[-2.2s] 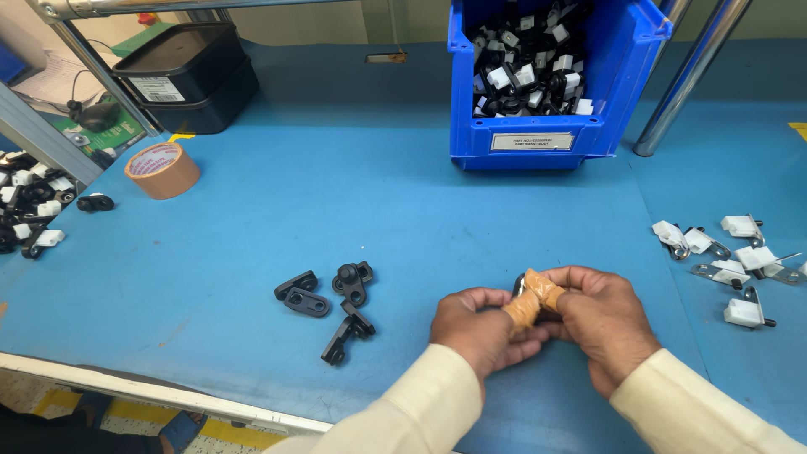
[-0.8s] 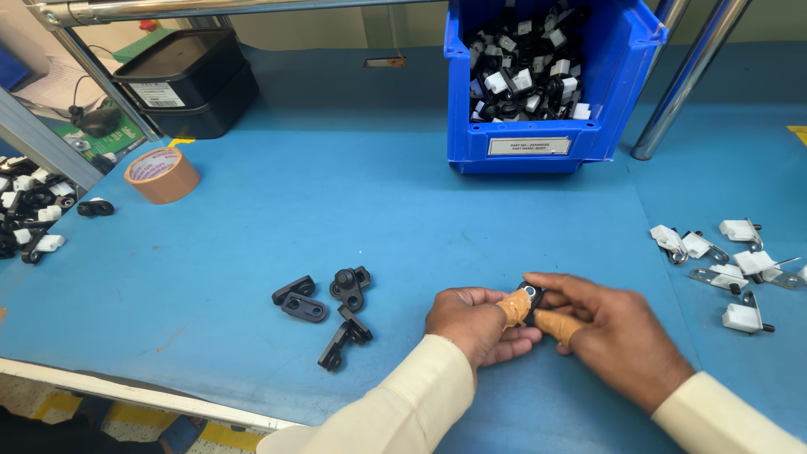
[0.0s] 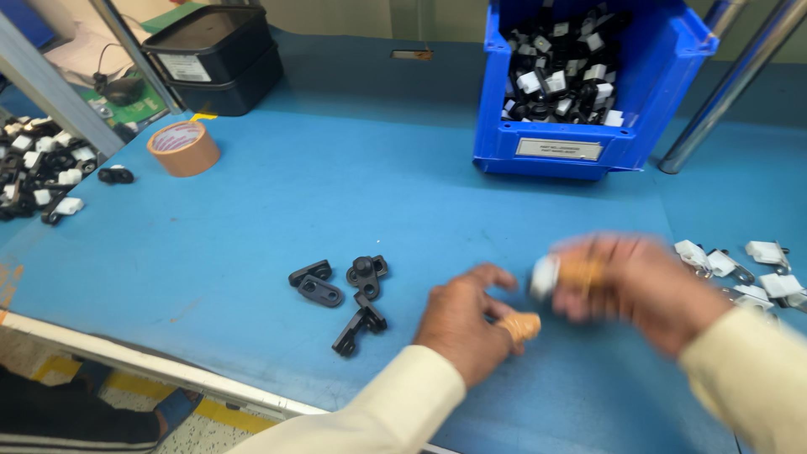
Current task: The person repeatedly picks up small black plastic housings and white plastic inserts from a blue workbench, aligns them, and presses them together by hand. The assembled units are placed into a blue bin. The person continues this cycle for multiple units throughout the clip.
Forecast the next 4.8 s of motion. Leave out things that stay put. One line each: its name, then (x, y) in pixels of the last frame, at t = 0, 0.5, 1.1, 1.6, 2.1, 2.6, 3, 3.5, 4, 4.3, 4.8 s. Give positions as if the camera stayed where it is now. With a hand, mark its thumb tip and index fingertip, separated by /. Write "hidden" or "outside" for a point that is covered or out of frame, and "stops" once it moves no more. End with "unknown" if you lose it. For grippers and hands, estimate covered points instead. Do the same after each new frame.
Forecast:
black plastic housing: (309, 271) (309, 271) (309, 271) (317, 277) (316, 280) (322, 239) (475, 318) (496, 332) (504, 329) (556, 332) (558, 339)
white insert with metal tab: (724, 264) (724, 264) (724, 264) (722, 275) (724, 273) (721, 247) (588, 321) (604, 323) (596, 333) (598, 315) (585, 315)
black plastic housing: (320, 291) (320, 291) (320, 291) (321, 304) (324, 313) (329, 298) stops
left hand: (532, 327)/(516, 290) (291, 254)/(281, 235) (297, 296)/(290, 258) (307, 282)/(303, 264) (313, 293)/(319, 253) (317, 251)/(327, 220) (460, 319)/(463, 298) (484, 327)/(472, 316) (490, 322)/(478, 314) (541, 322)/(527, 315) (538, 338)/(529, 344)
right hand: (573, 256)/(552, 252) (727, 250)/(731, 232) (695, 304)/(697, 239) (729, 273)/(722, 247) (723, 274)/(700, 244) (688, 260)/(698, 224) (604, 318)/(603, 298) (598, 327)/(611, 308) (594, 351)/(604, 318) (588, 337)/(586, 300) (566, 339)/(574, 305)

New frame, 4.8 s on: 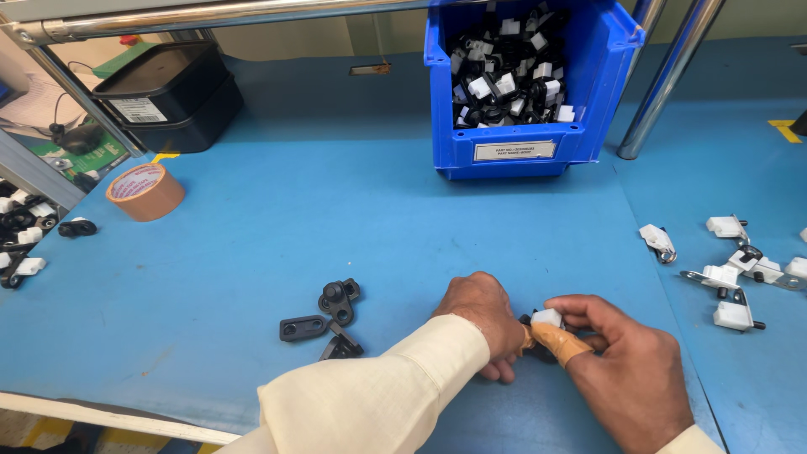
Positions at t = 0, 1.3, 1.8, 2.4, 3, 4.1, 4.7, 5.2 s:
black plastic housing: (535, 340) (530, 334) (532, 338) (528, 329) (529, 323) (518, 324) (523, 323) (526, 316)
white insert with metal tab: (546, 319) (535, 315) (533, 313) (532, 309) (538, 323) (514, 319) (516, 317) (520, 311)
left hand: (520, 339)/(512, 347) (513, 341)/(512, 344) (512, 321)/(518, 338) (504, 339)/(501, 301) (542, 342)/(531, 306) (529, 336)/(517, 312) (531, 328)/(510, 309) (538, 322)/(515, 303)
right hand: (549, 336)/(553, 301) (550, 323)/(536, 299) (547, 318)/(530, 296) (547, 310)/(535, 296) (557, 305)/(547, 306) (551, 322)/(534, 303) (557, 325)/(544, 324) (559, 310)/(538, 317)

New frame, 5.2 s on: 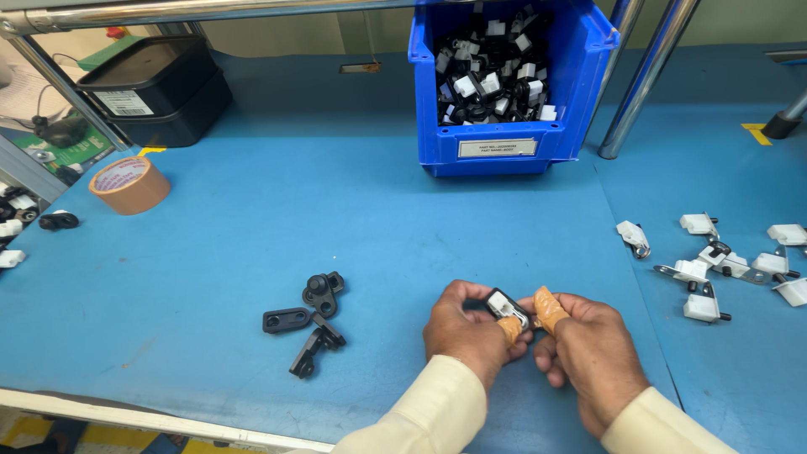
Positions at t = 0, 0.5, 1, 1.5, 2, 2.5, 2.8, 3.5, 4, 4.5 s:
black plastic housing: (508, 310) (509, 311) (516, 303) (524, 286) (525, 284) (519, 294) (519, 296) (527, 310) (527, 309) (527, 303)
white insert with metal tab: (502, 305) (510, 306) (515, 300) (524, 283) (524, 280) (519, 290) (519, 293) (531, 311) (533, 309) (528, 301)
left hand: (519, 315)/(498, 297) (529, 324)/(495, 305) (494, 316)/(509, 301) (506, 309)/(511, 294) (504, 307)/(512, 294) (513, 317)/(511, 303) (507, 319)/(512, 307) (531, 327)/(516, 316) (534, 317)/(520, 315) (522, 315)/(516, 308)
right hand: (540, 304)/(520, 312) (549, 312)/(526, 309) (544, 274)/(527, 277) (550, 304)/(530, 294) (557, 315)/(535, 292) (549, 296)/(531, 292) (540, 276)/(534, 296) (535, 280)/(530, 295) (543, 288)/(538, 301) (552, 283)/(545, 302)

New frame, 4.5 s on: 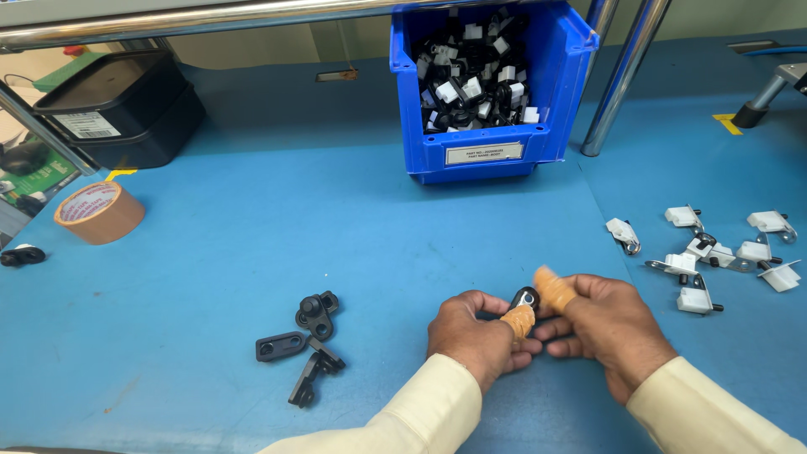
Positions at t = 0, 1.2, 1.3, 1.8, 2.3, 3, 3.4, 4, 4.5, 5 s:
black plastic housing: (523, 305) (519, 300) (519, 299) (528, 302) (530, 300) (515, 166) hidden hidden hidden hidden
white insert with metal tab: (525, 303) (521, 300) (521, 298) (528, 300) (526, 300) (509, 160) hidden hidden hidden hidden
black plastic housing: (281, 346) (281, 346) (281, 346) (281, 346) (281, 346) (281, 346) (281, 346) (287, 344) (271, 327) (530, 335)
white insert with metal tab: (622, 232) (622, 232) (622, 232) (622, 232) (622, 232) (622, 232) (622, 232) (551, 246) (544, 256) (547, 294)
left hand: (520, 318)/(513, 312) (510, 324)/(510, 310) (514, 320)/(508, 309) (518, 314)/(511, 308) (523, 330)/(502, 280) (465, 303)/(455, 279) (259, 299)/(251, 281) (282, 355)/(272, 335) (264, 326)/(259, 312) (502, 322)/(506, 298)
right hand: (546, 283)/(541, 302) (542, 300)/(530, 304) (555, 312)/(532, 296) (540, 309)/(520, 282) (541, 306)/(532, 286) (533, 193)/(533, 170) (624, 223)/(627, 205) (561, 260)/(560, 232) (546, 264)/(551, 240) (552, 309)/(547, 286)

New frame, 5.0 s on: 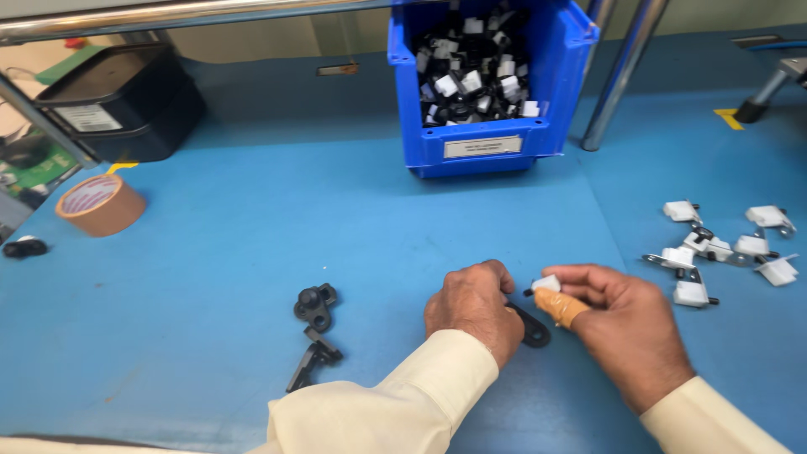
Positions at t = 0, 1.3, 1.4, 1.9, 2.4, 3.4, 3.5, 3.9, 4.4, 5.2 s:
black plastic housing: (528, 327) (509, 310) (508, 309) (521, 315) (512, 307) (516, 315) (515, 316) (515, 314) (513, 314) (509, 321)
white insert with metal tab: (546, 286) (525, 305) (524, 309) (523, 296) (518, 294) (520, 294) (522, 293) (522, 302) (515, 308) (505, 317)
left hand: (501, 314)/(505, 291) (489, 320)/(494, 335) (490, 311)/(495, 331) (494, 318)/(499, 312) (497, 326)/(495, 323) (492, 307)/(503, 315) (494, 309)/(502, 320) (497, 328)/(495, 316) (534, 328)/(502, 304) (516, 336)/(502, 303)
right hand: (551, 302)/(546, 280) (539, 324)/(526, 292) (544, 325)/(524, 294) (518, 312)/(513, 282) (535, 308)/(513, 288) (517, 304)/(514, 284) (522, 306)/(517, 283) (527, 296)/(518, 287) (519, 297)/(520, 291) (540, 315)/(519, 315)

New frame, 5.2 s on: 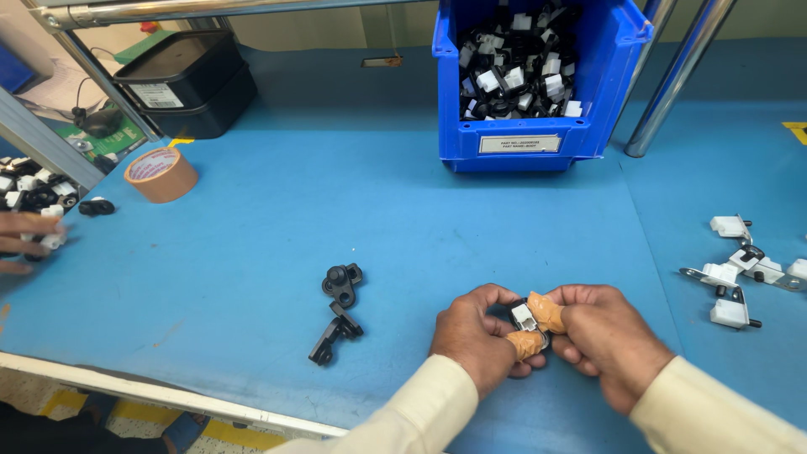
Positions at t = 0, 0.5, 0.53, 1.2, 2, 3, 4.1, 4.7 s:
black plastic housing: (528, 322) (523, 314) (523, 314) (524, 319) (526, 315) (532, 324) (542, 299) (543, 303)
white insert with metal tab: (523, 317) (518, 310) (518, 310) (523, 315) (520, 310) (532, 324) (543, 296) (544, 301)
left hand: (533, 338)/(522, 304) (525, 332)/(522, 300) (525, 333)/(523, 300) (531, 336)/(526, 304) (534, 327)/(518, 305) (518, 326)/(530, 311) (531, 325)/(541, 310) (535, 322)/(535, 310)
right hand: (561, 320)/(540, 318) (557, 339)/(545, 319) (556, 337)/(546, 323) (556, 323)/(544, 326) (559, 314)/(541, 321) (560, 297)/(543, 307) (572, 307)/(553, 305) (584, 297)/(569, 311)

